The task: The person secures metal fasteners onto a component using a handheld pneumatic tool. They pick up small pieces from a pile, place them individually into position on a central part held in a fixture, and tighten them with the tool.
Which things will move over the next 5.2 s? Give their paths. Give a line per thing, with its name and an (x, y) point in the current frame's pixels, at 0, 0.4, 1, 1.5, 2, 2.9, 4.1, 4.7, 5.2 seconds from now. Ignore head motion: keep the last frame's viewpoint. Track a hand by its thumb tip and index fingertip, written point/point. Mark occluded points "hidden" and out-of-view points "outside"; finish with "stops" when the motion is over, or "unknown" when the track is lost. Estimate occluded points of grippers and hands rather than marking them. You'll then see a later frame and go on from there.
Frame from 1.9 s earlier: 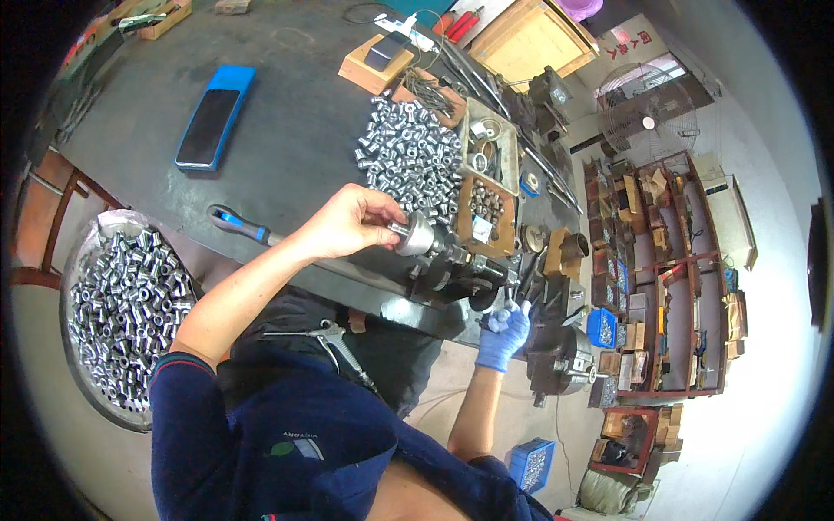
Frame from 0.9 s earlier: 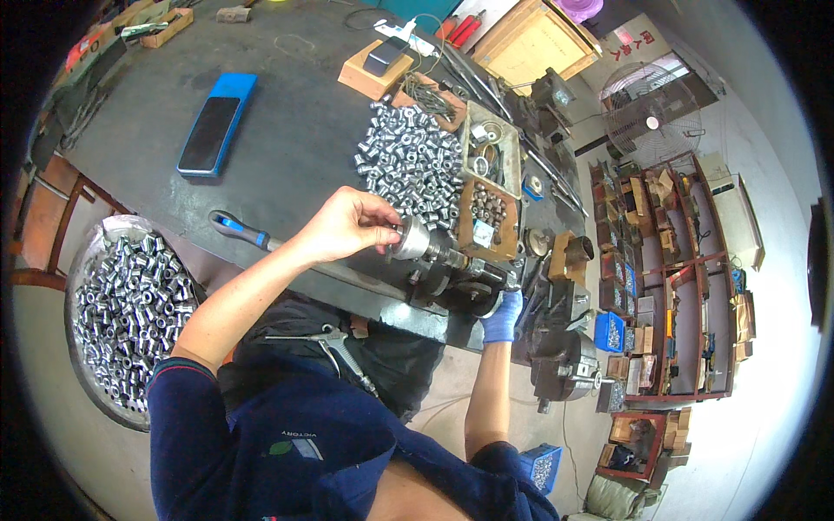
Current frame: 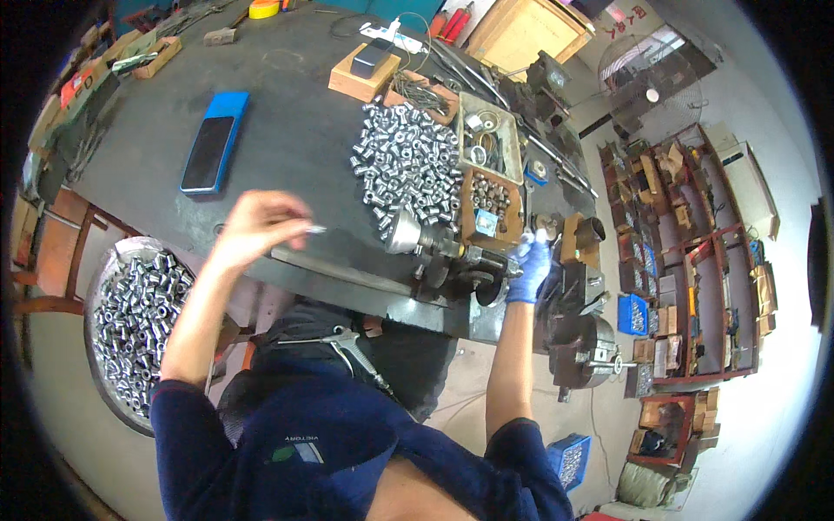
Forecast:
small silver metal fastener: hidden hidden hidden (344, 236) (388, 228) (388, 231) (365, 228) hidden hidden
left hand: (307, 226)/(307, 221) (165, 297)/(162, 286) (412, 285)/(421, 265) (344, 244)/(348, 225) (381, 232)/(389, 221) (383, 240)/(389, 223) (351, 222)/(353, 219) (275, 248)/(273, 239) (377, 243)/(378, 237)
right hand: (543, 233)/(533, 235) (561, 310)/(541, 303) (531, 287)/(514, 290) (532, 285)/(517, 290) (534, 288)/(519, 291) (529, 255)/(516, 254) (535, 236)/(524, 240) (531, 280)/(519, 281) (527, 283)/(516, 285)

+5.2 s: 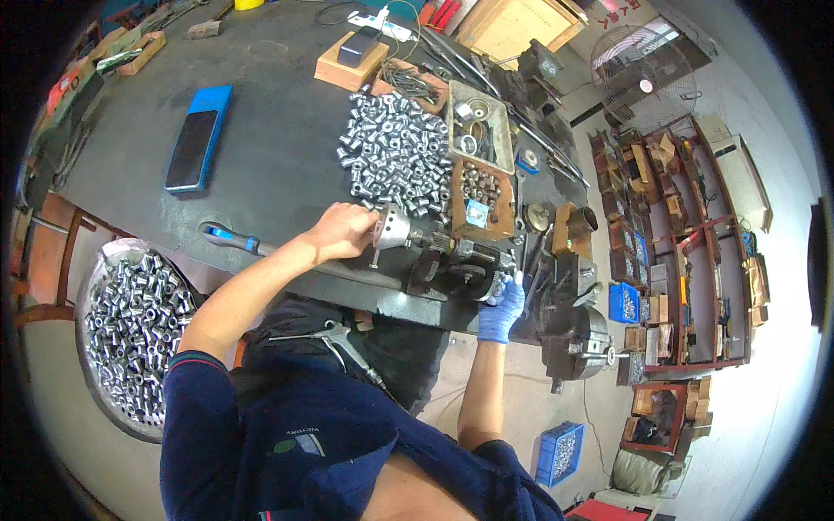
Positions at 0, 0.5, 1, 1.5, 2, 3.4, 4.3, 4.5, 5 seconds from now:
small silver metal fastener: hidden (372, 224) (380, 225) (375, 222) (378, 221) (375, 224) (370, 224) (370, 222) (137, 290)
left hand: (367, 235)/(369, 228) (364, 228)/(371, 215) (373, 223)/(379, 216) (372, 219)/(375, 217) (374, 214)/(371, 222) (373, 232)/(378, 215) (372, 213)/(369, 222) (370, 211)/(368, 216) (140, 292)/(132, 284)
right hand: (520, 274)/(509, 276) (524, 273)/(511, 275) (556, 283)/(531, 285) (572, 269)/(549, 266) (570, 269)/(545, 269) (556, 280)/(532, 281) (561, 287)/(550, 291) (526, 278)/(511, 272) (571, 259)/(556, 256)

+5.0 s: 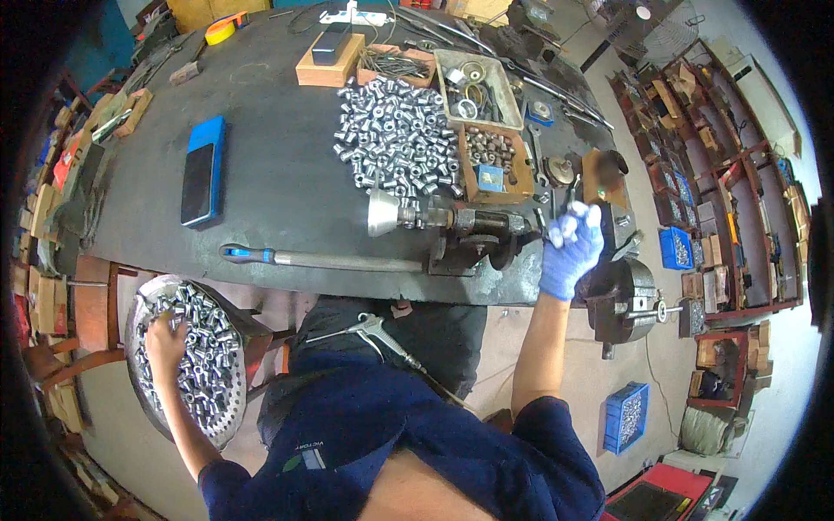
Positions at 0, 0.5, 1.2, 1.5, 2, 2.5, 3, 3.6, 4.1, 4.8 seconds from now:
hand-cranked spindle with drill chuck: (435, 218) (438, 211) (457, 214) (464, 214) (462, 214) (463, 210) (463, 214) (448, 212) stops
small silver metal fastener: hidden hidden hidden (375, 211) (375, 210) (375, 210) (376, 212) (370, 209) (335, 213) hidden
left hand: (179, 319)/(172, 313) (392, 214)/(388, 203) (374, 232)/(372, 224) (365, 211)/(372, 202) (373, 221)/(379, 205) (373, 218)/(377, 200) (373, 221)/(377, 205) (369, 199)/(374, 207) (326, 206)/(328, 205) (357, 212)/(356, 201)
right hand: (596, 210)/(579, 210) (547, 237)/(536, 240) (563, 234)/(543, 237) (558, 233)/(539, 238) (584, 244)/(557, 250) (569, 182)/(553, 189) (536, 213)/(527, 207) (598, 231)/(571, 235) (570, 177)/(557, 182) (546, 223)/(537, 226)

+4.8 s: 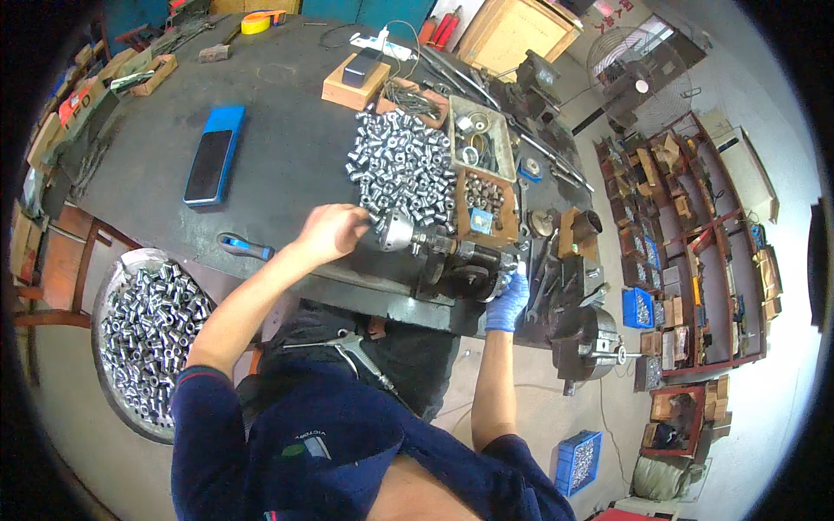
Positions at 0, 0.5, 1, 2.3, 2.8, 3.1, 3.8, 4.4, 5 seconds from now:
small silver metal fastener: hidden (354, 228) (383, 230) (386, 228) (387, 228) (378, 228) (267, 244) hidden hidden
left hand: (356, 231)/(356, 221) (357, 236)/(358, 224) (376, 230)/(382, 223) (383, 236)/(387, 224) (383, 231)/(385, 227) (381, 221)/(376, 236) (264, 239)/(264, 241) (365, 248)/(363, 241) (369, 232)/(375, 223)
right hand: (522, 268)/(514, 270) (526, 278)/(513, 282) (530, 278)/(516, 283) (544, 229)/(529, 236) (521, 244)/(512, 240) (570, 240)/(552, 242) (559, 233)/(547, 236) (520, 267)/(513, 266) (524, 275)/(514, 273)

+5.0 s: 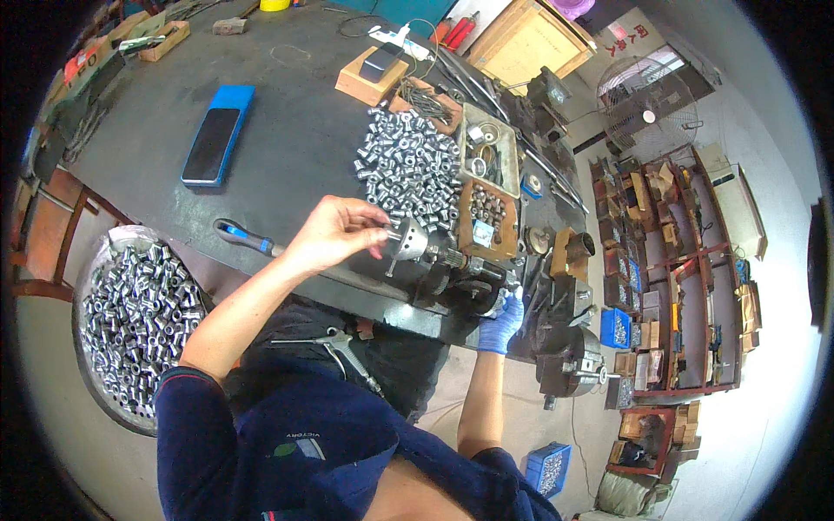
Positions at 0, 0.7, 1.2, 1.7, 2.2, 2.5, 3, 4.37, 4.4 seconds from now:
small silver metal fastener: (392, 234) (392, 235) (393, 235) (399, 234) (390, 232) (263, 235) hidden hidden hidden
left hand: (383, 234)/(388, 225) (386, 242)/(395, 228) (389, 242)/(399, 226) (390, 233)/(395, 226) (382, 228)/(384, 221) (254, 236)/(253, 231) (320, 234)/(322, 226) (387, 244)/(398, 229) (387, 245)/(397, 229)
right hand: (520, 289)/(510, 286) (574, 268)/(553, 270) (515, 268)/(503, 262) (562, 250)/(548, 251) (519, 271)/(509, 271) (568, 257)/(550, 256) (518, 286)/(508, 280) (553, 302)/(532, 303) (561, 297)/(539, 298)

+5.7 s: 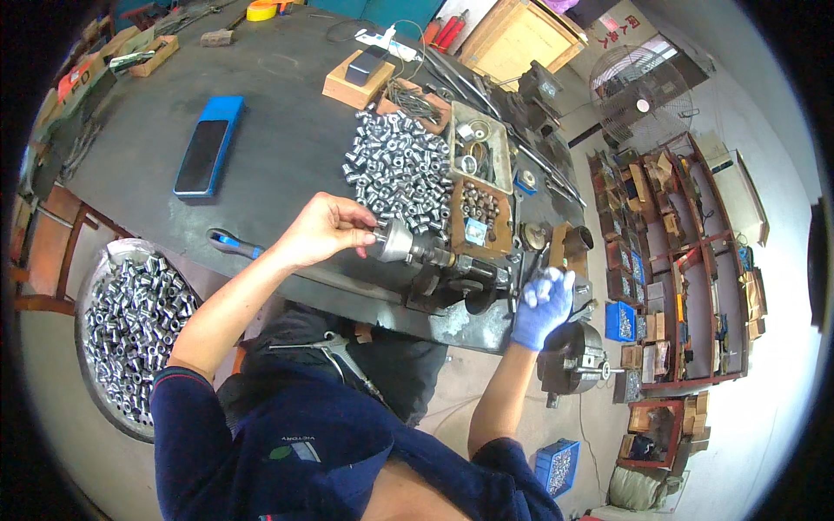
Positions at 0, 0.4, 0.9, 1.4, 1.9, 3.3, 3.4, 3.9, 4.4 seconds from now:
small silver metal fastener: (378, 236) (362, 228) hidden hidden hidden hidden hidden hidden hidden
left hand: (373, 239)/(377, 227) (351, 228)/(354, 219) (153, 300)/(149, 291) (368, 202)/(359, 193) (409, 258)/(446, 237) (381, 240)/(387, 231) (380, 241)/(387, 231) (379, 235)/(385, 234) (376, 249)/(383, 236)
right hand: (572, 278)/(553, 277) (518, 273)/(504, 269) (566, 298)/(548, 295) (517, 284)/(506, 287) (520, 287)/(508, 290) (521, 296)/(510, 298) (525, 297)/(511, 300) (532, 298)/(513, 300) (573, 268)/(548, 271)

